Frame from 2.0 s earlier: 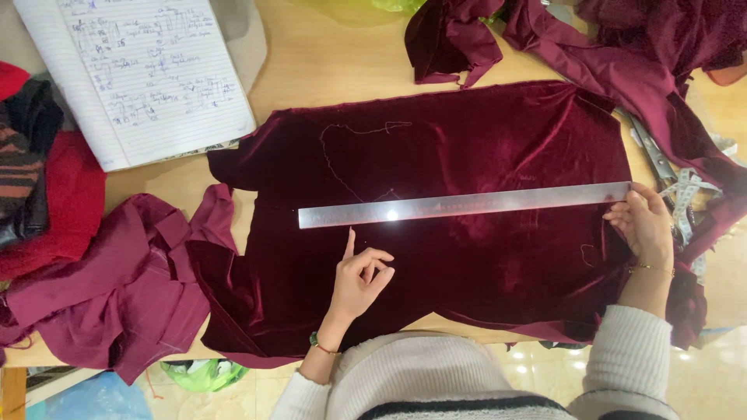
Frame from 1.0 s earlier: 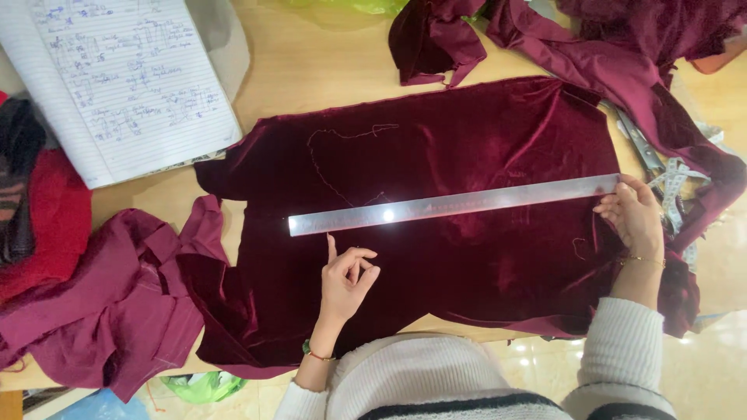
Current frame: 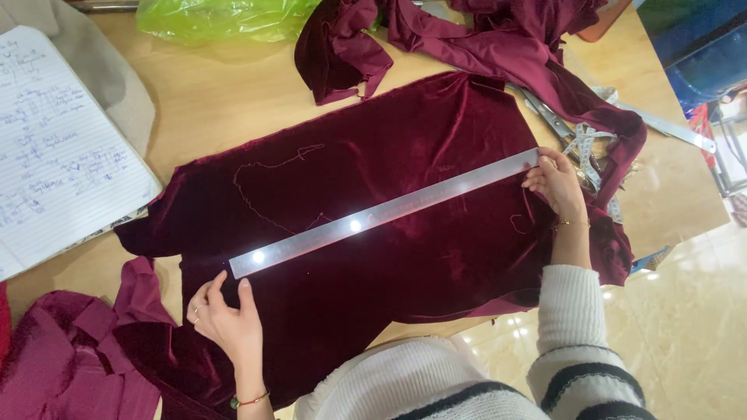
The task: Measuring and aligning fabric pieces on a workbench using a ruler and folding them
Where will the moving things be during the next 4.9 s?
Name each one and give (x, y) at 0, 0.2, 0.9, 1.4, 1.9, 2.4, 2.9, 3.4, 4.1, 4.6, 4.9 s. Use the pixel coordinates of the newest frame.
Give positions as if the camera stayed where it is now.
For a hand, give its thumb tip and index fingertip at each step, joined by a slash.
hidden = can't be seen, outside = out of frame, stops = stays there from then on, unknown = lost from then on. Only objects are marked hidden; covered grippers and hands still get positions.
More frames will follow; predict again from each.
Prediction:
clear plastic ruler: (388, 211) (389, 210) (352, 221) (324, 234) (336, 229) stops
left hand: (243, 284)/(225, 275) (249, 281)/(233, 272) (183, 293)/(165, 292) (164, 305)/(141, 304) (179, 293)/(151, 287) (187, 289)/(163, 287) stops
right hand: (540, 158)/(537, 152) (540, 158)/(537, 152) (526, 156)/(514, 155) (496, 171)/(486, 168) (500, 170)/(493, 166) (499, 166)/(493, 165) (499, 176)/(492, 167) stops

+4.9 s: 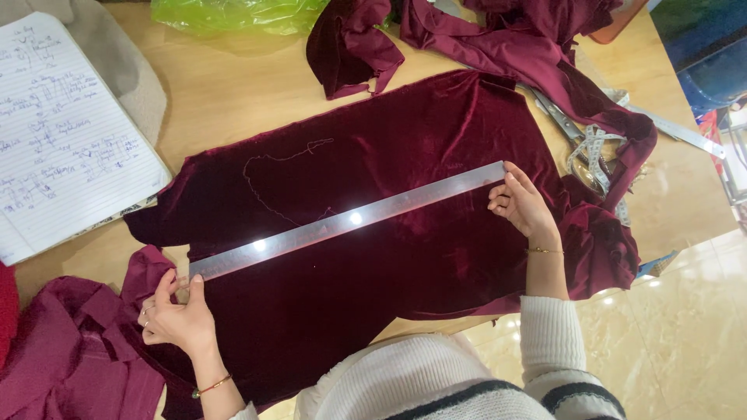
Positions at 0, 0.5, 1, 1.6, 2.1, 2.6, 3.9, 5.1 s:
clear plastic ruler: (343, 223) (343, 223) (342, 223) (341, 223) (342, 222) (342, 223) (393, 203) (391, 206)
left hand: (196, 277)/(174, 272) (196, 276)/(173, 272) (196, 277)/(173, 272) (195, 276)/(172, 271) (196, 277)/(172, 271) (196, 276)/(173, 271) (248, 261)/(231, 252) (268, 284)/(233, 266)
right hand: (508, 173)/(502, 164) (508, 174)/(501, 163) (507, 173)/(501, 164) (507, 173)/(501, 164) (507, 174)/(500, 164) (507, 173)/(500, 163) (548, 161)/(547, 156) (485, 183)/(494, 165)

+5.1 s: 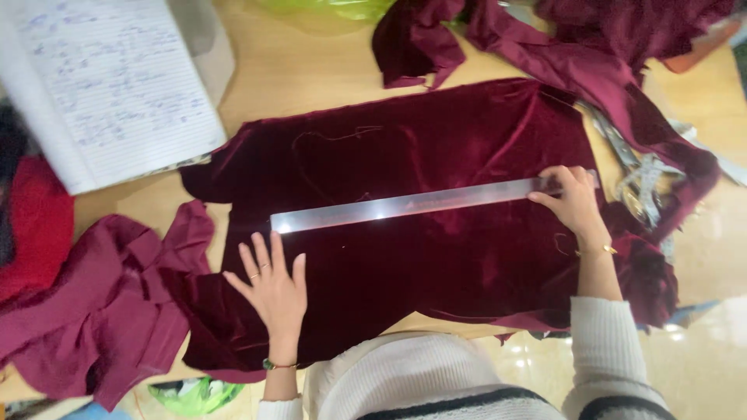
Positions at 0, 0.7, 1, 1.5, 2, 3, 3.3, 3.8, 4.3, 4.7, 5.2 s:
clear plastic ruler: (434, 201) (481, 128) (635, 9) outside (591, 8) stops
large burgundy velvet panel: (406, 226) (406, 226) (406, 226) (407, 220) (402, 211) (387, 183) (405, 176) (421, 229) (414, 190) (412, 190) (405, 196)
left hand: (302, 256)/(273, 233) (287, 245)/(252, 232) (295, 189)/(264, 172) (263, 129)/(252, 114) (258, 123)/(246, 124) (209, 82)/(196, 84) (203, 148)/(191, 150) (227, 240)/(224, 242) (374, 161)/(366, 125) (368, 224)/(351, 192) (282, 203)/(260, 183)
right hand: (529, 195)/(541, 179) (585, 163)/(603, 166) (659, 96)/(679, 97) (617, 46)/(635, 13) (527, 84)/(527, 67) (565, 30)/(562, 23) (631, 56)/(619, 40) (645, 151)/(646, 140) (508, 118)/(524, 84) (510, 183)/(511, 153) (570, 138)/(580, 117)

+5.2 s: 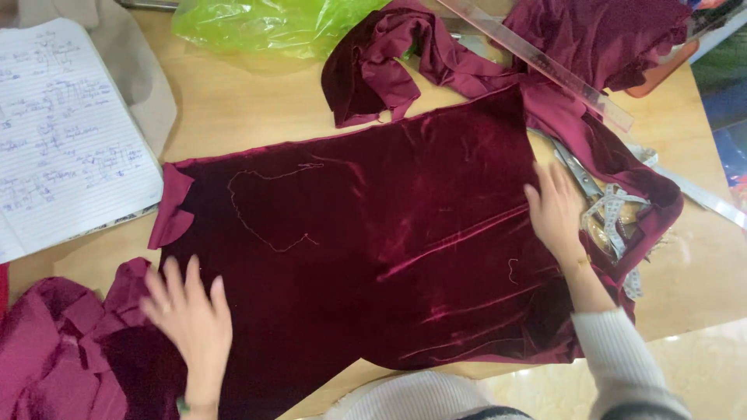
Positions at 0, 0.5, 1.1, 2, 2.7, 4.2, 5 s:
large burgundy velvet panel: (356, 257) (366, 255) (355, 230) (365, 291) (368, 301) (366, 296) (364, 241)
left hand: (216, 279)/(192, 259) (193, 178)/(183, 177) (147, 164)/(147, 163) (154, 339)/(156, 337) (156, 346)/(150, 344) (247, 298)/(218, 273) (281, 215)/(254, 184)
right hand: (528, 187)/(537, 165) (481, 123)/(483, 111) (514, 85)/(511, 75) (574, 246)/(571, 237) (594, 238)/(588, 228) (523, 229)/(528, 205) (527, 173)/(543, 145)

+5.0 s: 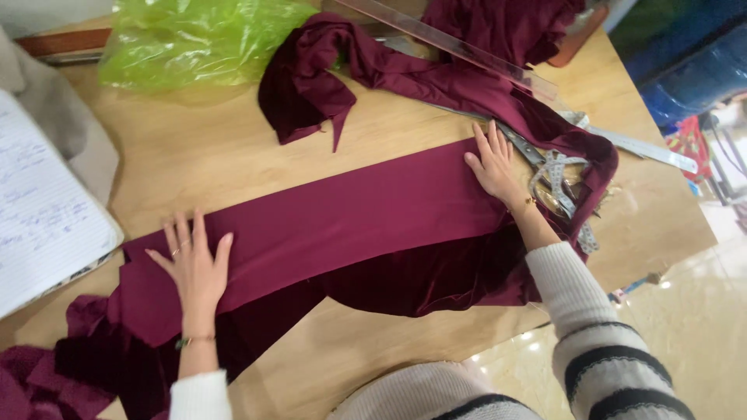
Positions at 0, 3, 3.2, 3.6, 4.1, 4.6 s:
large burgundy velvet panel: (321, 247) (363, 240) (327, 247) (324, 256) (312, 257) (310, 242)
right hand: (465, 153)/(474, 124) (503, 236)/(518, 213) (482, 249)/(479, 233) (486, 235)/(477, 229) (487, 163)/(484, 163) (490, 102)/(481, 97)

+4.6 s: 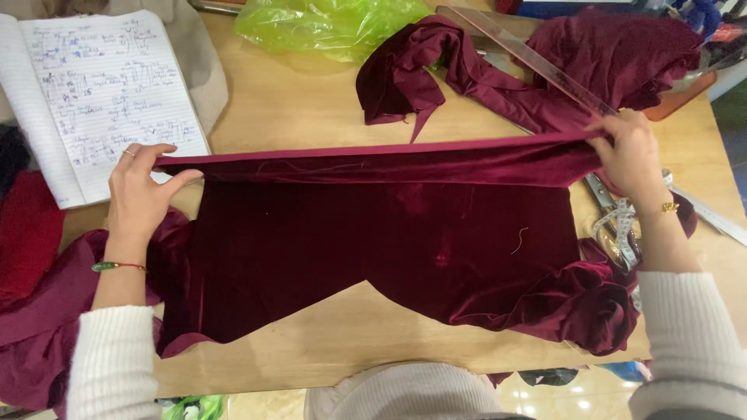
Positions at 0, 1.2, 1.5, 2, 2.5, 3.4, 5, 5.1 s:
large burgundy velvet panel: (385, 222) (388, 234) (384, 245) (384, 244) (374, 247) (374, 245) stops
left hand: (197, 171)/(174, 149) (162, 259)/(173, 243) (188, 285)/(203, 274) (186, 290)/(201, 289) (300, 244)/(291, 219) (306, 234)/(289, 203) (218, 211)/(213, 203) (215, 205)/(208, 197)
right hand: (593, 138)/(586, 131) (635, 233)/(626, 229) (589, 264)/(583, 258) (593, 264)/(585, 260) (585, 218)/(583, 220) (587, 207)/(595, 197) (556, 183)/(555, 174) (558, 176)/(563, 169)

